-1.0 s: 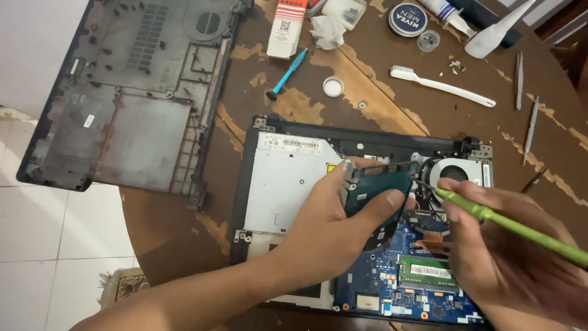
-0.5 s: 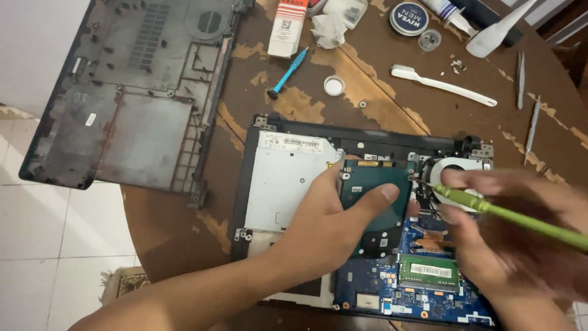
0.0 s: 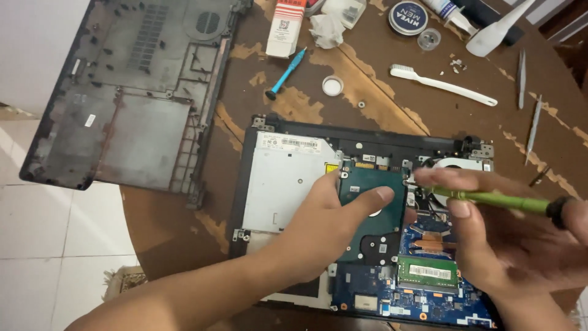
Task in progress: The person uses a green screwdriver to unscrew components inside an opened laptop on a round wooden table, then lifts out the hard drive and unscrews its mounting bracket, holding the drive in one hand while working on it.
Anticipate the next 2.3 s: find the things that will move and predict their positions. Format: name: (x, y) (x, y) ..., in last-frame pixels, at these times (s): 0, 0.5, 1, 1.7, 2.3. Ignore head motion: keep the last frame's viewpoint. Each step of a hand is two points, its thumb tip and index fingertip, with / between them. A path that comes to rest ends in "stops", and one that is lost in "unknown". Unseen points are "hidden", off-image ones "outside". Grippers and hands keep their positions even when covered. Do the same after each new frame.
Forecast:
green screwdriver: (501, 200) (488, 179) (491, 172) (485, 176) (483, 172)
left hand: (387, 185)/(346, 171) (386, 187)/(377, 185) (383, 184)/(372, 181) (384, 185)/(371, 181) (379, 180)/(375, 177)
right hand: (449, 200)/(469, 182) (441, 187)/(566, 168) (438, 172)/(564, 166) (442, 186)/(560, 156) (452, 180)/(559, 150)

